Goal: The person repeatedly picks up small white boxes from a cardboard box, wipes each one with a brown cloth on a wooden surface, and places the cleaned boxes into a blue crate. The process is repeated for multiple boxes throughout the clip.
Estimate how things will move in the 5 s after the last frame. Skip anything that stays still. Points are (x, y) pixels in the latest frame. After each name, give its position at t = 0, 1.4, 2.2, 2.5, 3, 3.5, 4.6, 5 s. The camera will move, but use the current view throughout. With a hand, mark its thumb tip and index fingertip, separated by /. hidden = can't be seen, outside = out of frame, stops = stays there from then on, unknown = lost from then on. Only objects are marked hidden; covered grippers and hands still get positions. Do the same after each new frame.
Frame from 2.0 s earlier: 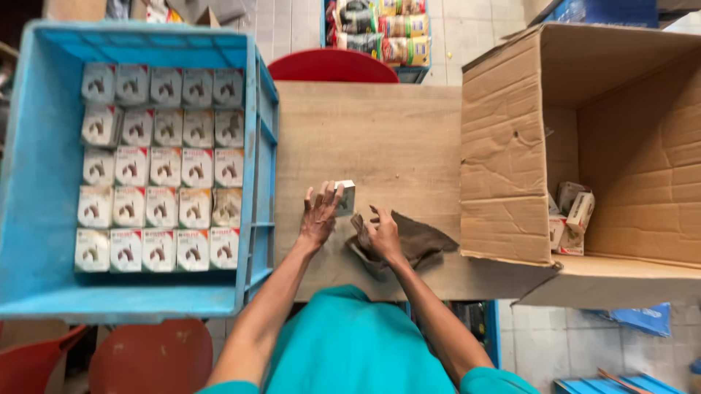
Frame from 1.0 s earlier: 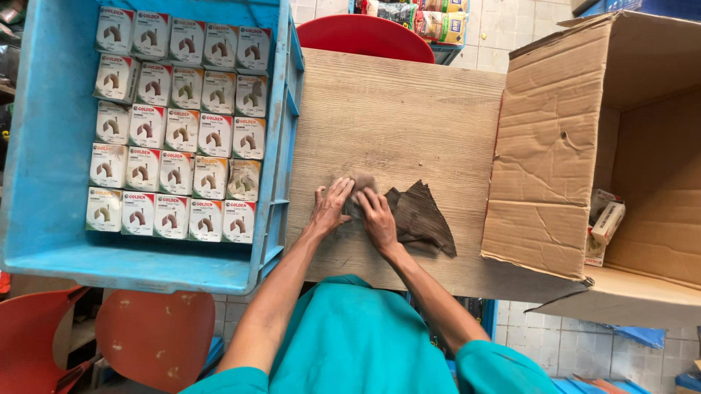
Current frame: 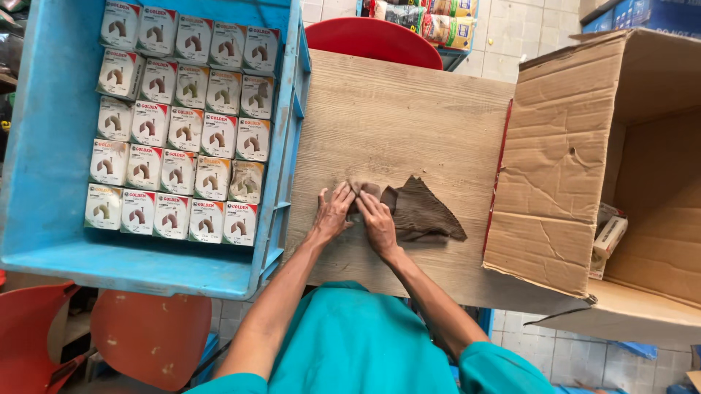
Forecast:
brown cloth: (418, 212) (459, 216) (431, 219) (436, 225) (434, 230) (425, 224) (421, 215) (428, 217)
small white box: (356, 204) (373, 207) (365, 204) (375, 202) (370, 203) (361, 206) (356, 206) (367, 203)
left hand: (349, 225)/(356, 190) (369, 228)/(379, 188) (374, 224)/(371, 190) (373, 223)/(373, 182) (368, 230)/(367, 186) (356, 224)/(358, 194) (353, 227)/(357, 195) (352, 225)/(359, 190)
right hand: (364, 211)/(355, 199) (409, 220)/(405, 205) (374, 207)/(373, 191) (398, 233)/(392, 223) (373, 226)/(368, 209) (358, 219)/(356, 203) (363, 213)/(357, 200) (364, 229)/(356, 216)

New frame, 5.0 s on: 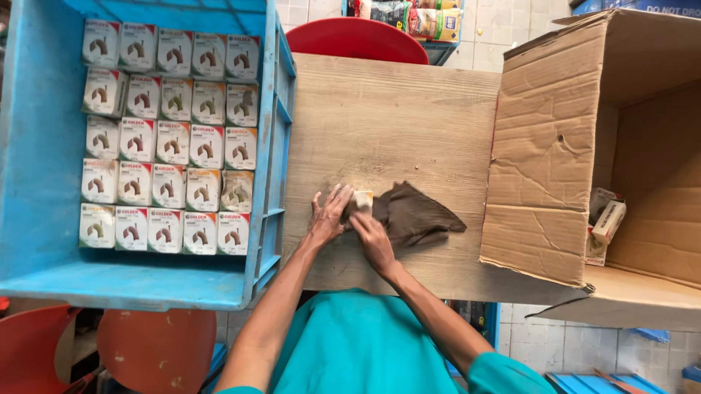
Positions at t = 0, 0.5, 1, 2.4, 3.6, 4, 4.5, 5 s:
brown cloth: (416, 216) (439, 211) (433, 210) (411, 221) stops
small white box: (360, 204) (369, 210) (375, 202) (391, 202) (392, 205) (270, 193) (92, 118) (74, 72)
left hand: (347, 227)/(352, 191) (366, 232)/(370, 187) (374, 225)/(370, 187) (385, 221)/(386, 177) (371, 221)/(368, 172) (294, 212)/(266, 145) (147, 154)/(124, 102) (140, 132)/(110, 84)
right hand: (359, 230)/(350, 217) (403, 216)/(403, 206) (383, 217)/(375, 202) (384, 209)/(394, 190) (389, 214)/(402, 173) (304, 213)/(316, 132) (157, 155)/(134, 92) (150, 116)/(133, 76)

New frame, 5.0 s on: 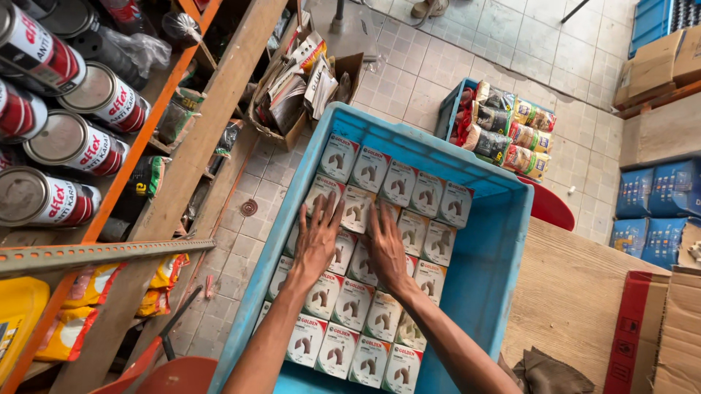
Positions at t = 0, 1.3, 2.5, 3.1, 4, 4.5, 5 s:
brown cloth: (551, 374) (551, 374) (551, 374) (551, 374) (551, 374) (551, 374) (559, 393)
small white box: (356, 209) (381, 231) stops
small white box: outside outside outside outside (636, 357) (534, 351) (479, 353)
left hand: (340, 245)/(342, 202) outside outside outside (651, 377)/(657, 343) (531, 386)/(554, 331) (473, 378)/(484, 335)
right hand: (361, 236)/(371, 205) outside outside outside (666, 380)/(669, 361) (539, 375)/(543, 362) outside

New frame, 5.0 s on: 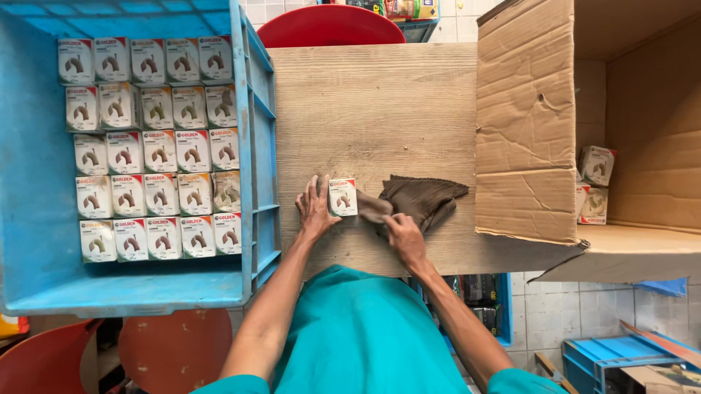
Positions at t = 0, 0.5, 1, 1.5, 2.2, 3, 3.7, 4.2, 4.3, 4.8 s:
brown cloth: (418, 201) (401, 198) (404, 199) (404, 198) (422, 199) (414, 199) (409, 204) (426, 207) (423, 210) (409, 210)
small white box: (343, 197) (335, 204) (337, 195) (333, 202) (341, 195) (351, 199) (345, 200) (372, 199) (361, 199) (347, 198)
left hand: (339, 219)/(327, 176) (336, 218)/(332, 185) (338, 213)/(334, 180) (338, 218)/(331, 181) (338, 219)/(332, 178) (356, 220)/(347, 181) (352, 222)/(341, 181) (372, 221)/(363, 177) (364, 223)/(352, 176) (344, 223)/(338, 184)
right hand: (387, 228)/(382, 220) (341, 208)/(337, 195) (355, 214)/(347, 205) (349, 201)/(338, 185) (375, 205)/(368, 195) (357, 197)/(354, 181) (356, 204)/(347, 189) (384, 208)/(382, 195) (373, 210)/(370, 196) (345, 211)/(337, 197)

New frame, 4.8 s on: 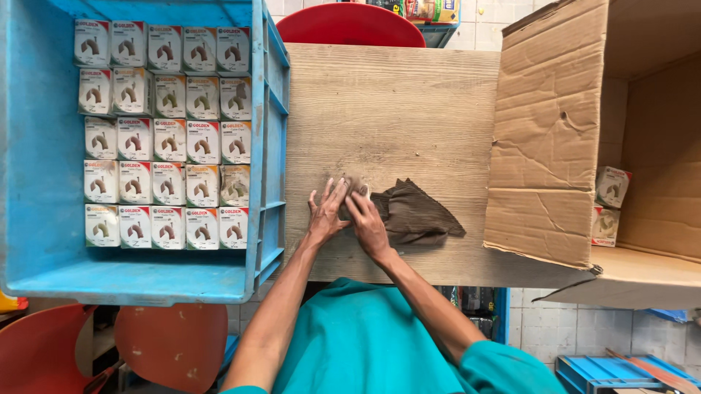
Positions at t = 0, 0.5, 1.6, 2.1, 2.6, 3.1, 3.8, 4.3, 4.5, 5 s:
brown cloth: (414, 214) (422, 215) (441, 216) (434, 215) (414, 216) stops
small white box: (355, 200) (357, 200) (372, 204) (371, 194) (379, 195) (392, 197) (248, 172) (128, 118) (122, 97) (121, 74)
left hand: (350, 224)/(347, 185) (353, 225)/(349, 185) (371, 225)/(371, 182) (377, 215)/(365, 178) (374, 216)/(381, 175) (379, 220)/(380, 171) (264, 200)/(242, 136) (164, 148)/(144, 94) (160, 135)/(139, 83) (151, 109)/(129, 69)
right hand: (351, 212)/(345, 199) (369, 224)/(357, 214) (390, 199)/(387, 187) (382, 216)/(377, 203) (376, 199)/(388, 172) (399, 197)/(403, 170) (283, 200)/(268, 126) (154, 133)/(149, 90) (171, 132)/(150, 81) (182, 114)/(167, 65)

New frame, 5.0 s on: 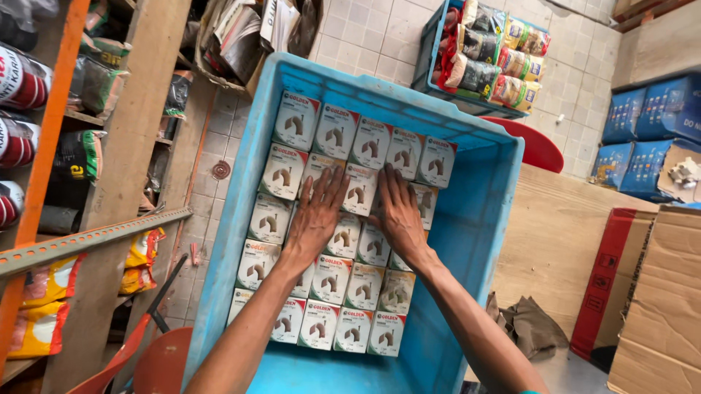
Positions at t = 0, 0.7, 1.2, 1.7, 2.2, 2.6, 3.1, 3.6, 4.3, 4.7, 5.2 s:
brown cloth: (528, 327) (528, 327) (528, 327) (528, 327) (528, 327) (528, 327) (528, 327) (528, 327) (530, 330) (534, 329) (518, 316)
small white box: (358, 190) (424, 234) stops
small white box: (686, 336) (686, 336) (686, 336) (686, 336) (660, 323) (657, 322) outside outside (468, 304) (469, 304) (462, 307)
left hand: (344, 209)/(350, 175) (513, 301)/(532, 271) outside outside (661, 345)/(684, 314) (646, 338)/(663, 306) outside outside (455, 323)/(459, 285) stops
right hand: (368, 216)/(380, 172) (529, 320)/(560, 296) outside outside (652, 318)/(651, 311) (653, 322)/(662, 312) outside outside (482, 337)/(494, 316) (513, 317)/(516, 307) (482, 310)/(480, 299)

